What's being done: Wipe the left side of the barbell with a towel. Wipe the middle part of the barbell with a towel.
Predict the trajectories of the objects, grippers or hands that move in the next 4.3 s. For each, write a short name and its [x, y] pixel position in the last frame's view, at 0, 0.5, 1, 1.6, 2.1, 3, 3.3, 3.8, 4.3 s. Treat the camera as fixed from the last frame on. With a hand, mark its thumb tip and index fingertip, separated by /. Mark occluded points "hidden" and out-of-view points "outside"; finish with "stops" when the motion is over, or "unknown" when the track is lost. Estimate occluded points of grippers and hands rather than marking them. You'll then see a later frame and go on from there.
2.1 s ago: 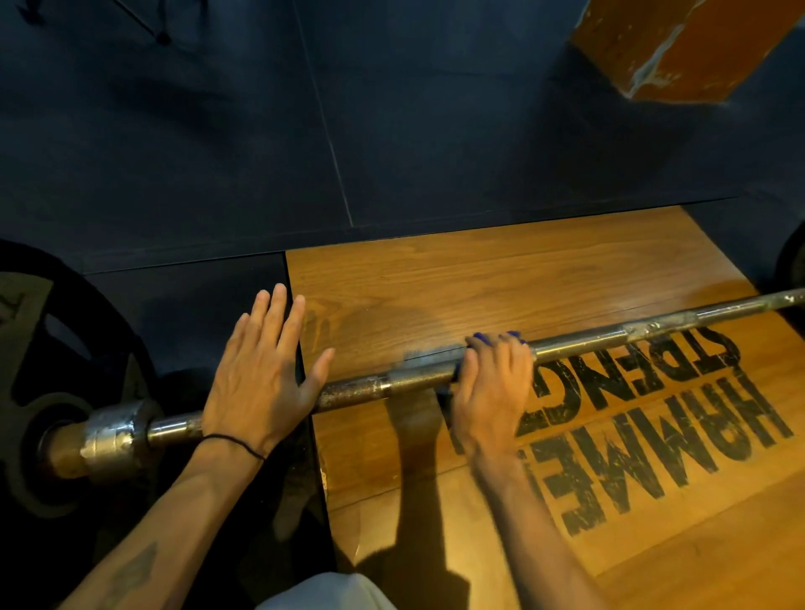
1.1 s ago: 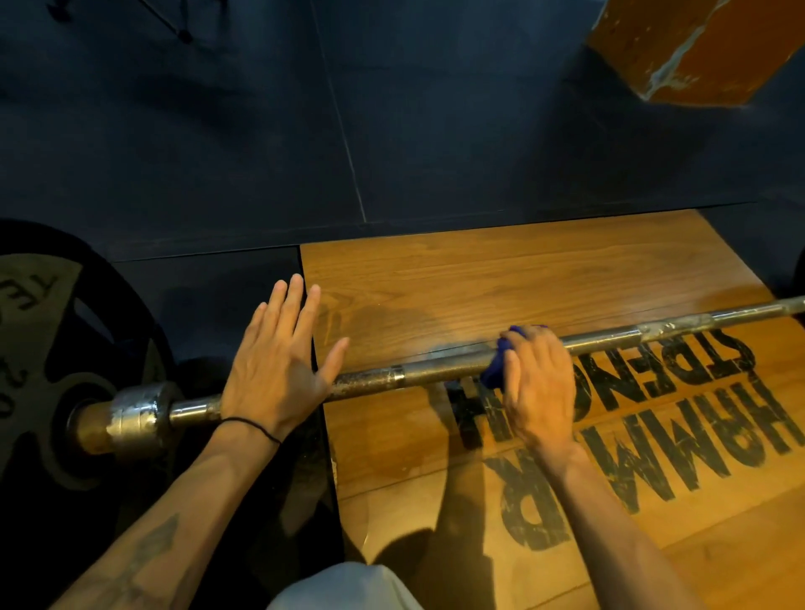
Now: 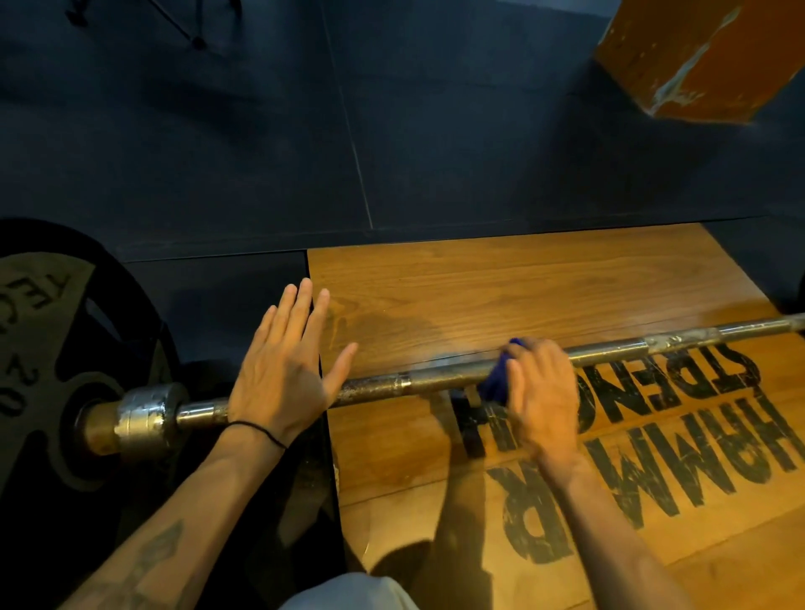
blue towel: [506, 370] [452, 374] [404, 370] [417, 378] [407, 372] [527, 363] [430, 370] [559, 356] [561, 355]
left hand: [351, 346]/[321, 294] [349, 347]/[321, 295] [350, 345]/[322, 295] [348, 344]/[320, 295] [350, 346]/[320, 297] [350, 350]/[321, 297] [352, 349]/[323, 295] [347, 346]/[322, 304] [428, 338]/[414, 308]
right hand: [514, 352]/[507, 349] [464, 359]/[462, 350] [393, 376]/[396, 357] [429, 367]/[429, 350] [406, 374]/[407, 356] [543, 348]/[536, 339] [435, 368]/[431, 351] [576, 338]/[563, 349] [572, 337]/[566, 355]

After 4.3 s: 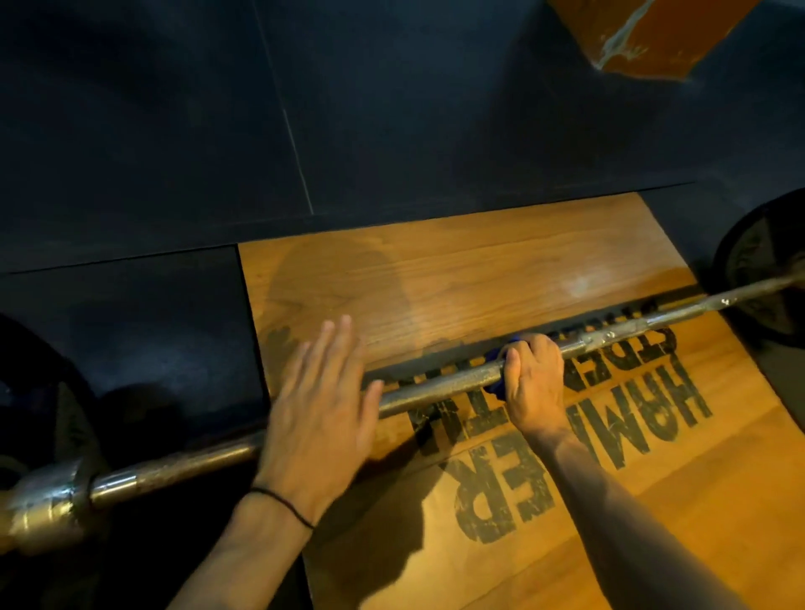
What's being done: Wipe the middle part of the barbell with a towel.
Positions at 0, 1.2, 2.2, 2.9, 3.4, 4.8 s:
blue towel: [508, 361] [498, 347] [602, 323] [570, 333] [594, 324] [642, 316]
left hand: [373, 378]/[358, 340] [505, 326]/[466, 294] [509, 328]/[456, 292] [578, 321]/[523, 282] stops
right hand: [519, 345]/[513, 359] [496, 359]/[483, 340] [601, 327]/[585, 321] [569, 344]/[559, 326] [585, 331]/[570, 323] [639, 315]/[619, 312]

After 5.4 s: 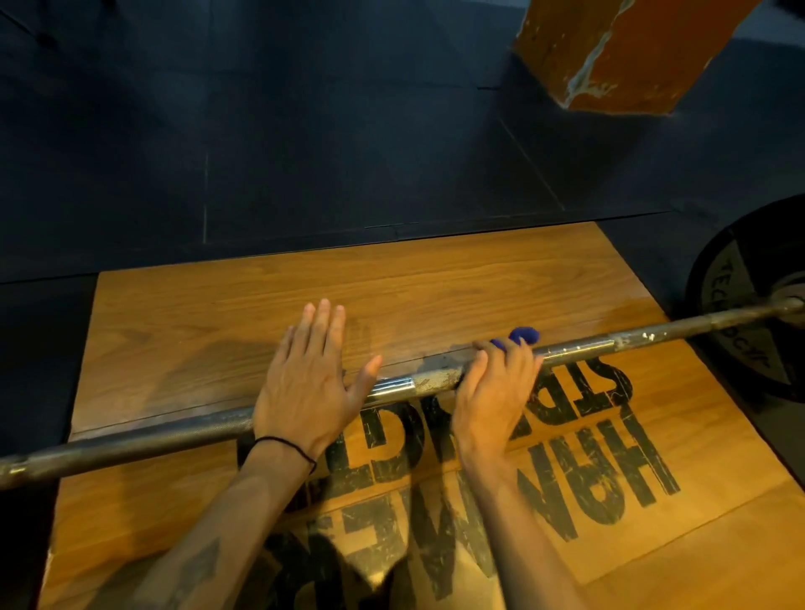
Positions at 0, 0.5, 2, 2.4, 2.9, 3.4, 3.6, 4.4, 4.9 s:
blue towel: [513, 345] [525, 344] [486, 369] [418, 385] [400, 390] [400, 385] [519, 345] [392, 377] [405, 372]
right hand: [487, 353]/[477, 347] [498, 352]/[489, 347] [490, 358]/[483, 344] [436, 370]/[429, 350] [417, 379]/[409, 354] [413, 383]/[406, 358] [505, 355]/[498, 341] [367, 404]/[381, 360] [396, 406]/[402, 357]

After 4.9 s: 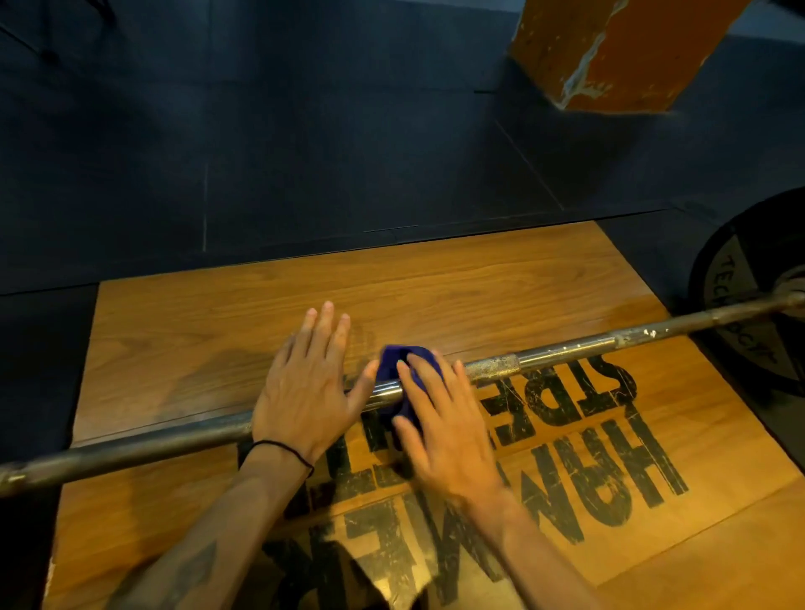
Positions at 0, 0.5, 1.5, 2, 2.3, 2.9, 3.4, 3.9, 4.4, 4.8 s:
blue towel: [404, 375] [403, 371] [395, 369] [424, 357] [514, 352] [533, 345] [517, 358] [513, 354] [509, 350] [564, 330]
left hand: [372, 361]/[344, 316] [370, 362]/[341, 314] [371, 358]/[342, 311] [370, 361]/[340, 313] [369, 359]/[341, 313] [368, 359]/[340, 312] [386, 347]/[354, 307] [528, 313]/[505, 281] [509, 306]/[471, 277] [511, 312]/[471, 286]
right hand: [395, 409]/[401, 360] [386, 393]/[389, 360] [387, 386]/[386, 356] [402, 382]/[401, 356] [498, 354]/[494, 335] [509, 358]/[507, 341] [500, 365]/[487, 348] [493, 376]/[497, 323] [506, 373]/[494, 346] [538, 356]/[529, 334]

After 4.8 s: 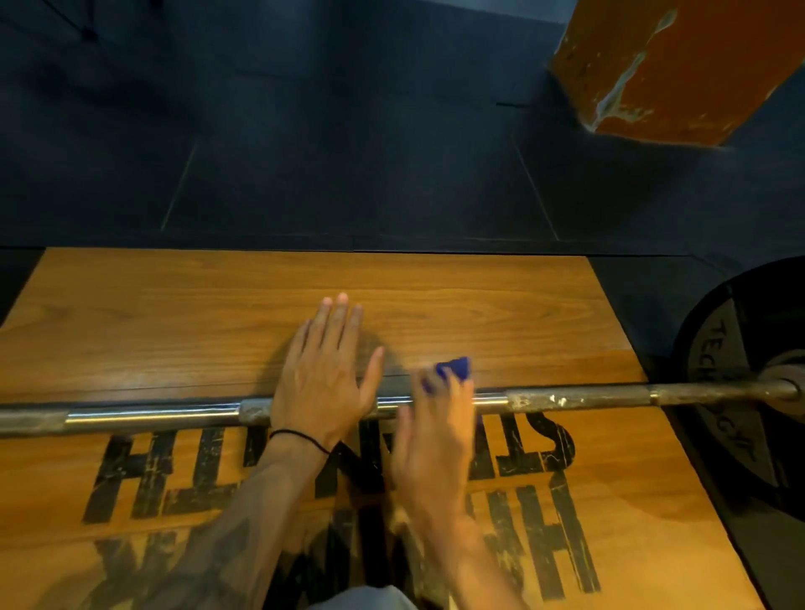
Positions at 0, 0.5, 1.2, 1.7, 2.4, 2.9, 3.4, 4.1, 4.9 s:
blue towel: [447, 377] [506, 384] [392, 379] [419, 375] [393, 400] [388, 394] [376, 399] [499, 391] [432, 384]
left hand: [376, 348]/[353, 310] [377, 351]/[355, 313] [377, 349]/[355, 311] [380, 349]/[356, 308] [373, 352]/[352, 310] [374, 348]/[352, 307] [373, 347]/[350, 307] [380, 349]/[351, 294] [384, 352]/[358, 299]
right hand: [404, 403]/[410, 375] [461, 396]/[468, 375] [366, 414]/[376, 382] [371, 429]/[388, 379] [380, 429]/[398, 381] [367, 433]/[382, 382] [367, 424]/[381, 380] [458, 410]/[490, 368] [378, 419]/[414, 366]

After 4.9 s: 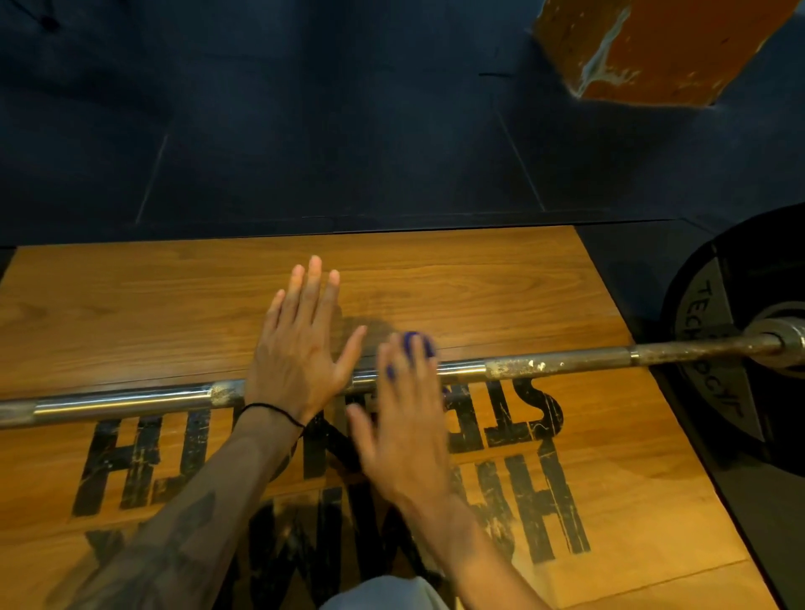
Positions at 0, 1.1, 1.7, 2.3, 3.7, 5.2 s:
blue towel: [409, 357] [517, 353] [538, 350] [539, 348] [504, 366] [577, 343]
left hand: [357, 328]/[329, 275] [362, 334]/[338, 284] [374, 348]/[351, 293] [370, 339]/[344, 287] [366, 339]/[340, 285] [504, 342]/[472, 287]
right hand: [354, 395]/[390, 341] [451, 360]/[491, 330] [486, 354]/[523, 327] [485, 352]/[512, 327] [521, 356]/[521, 335] [550, 348]/[554, 325]

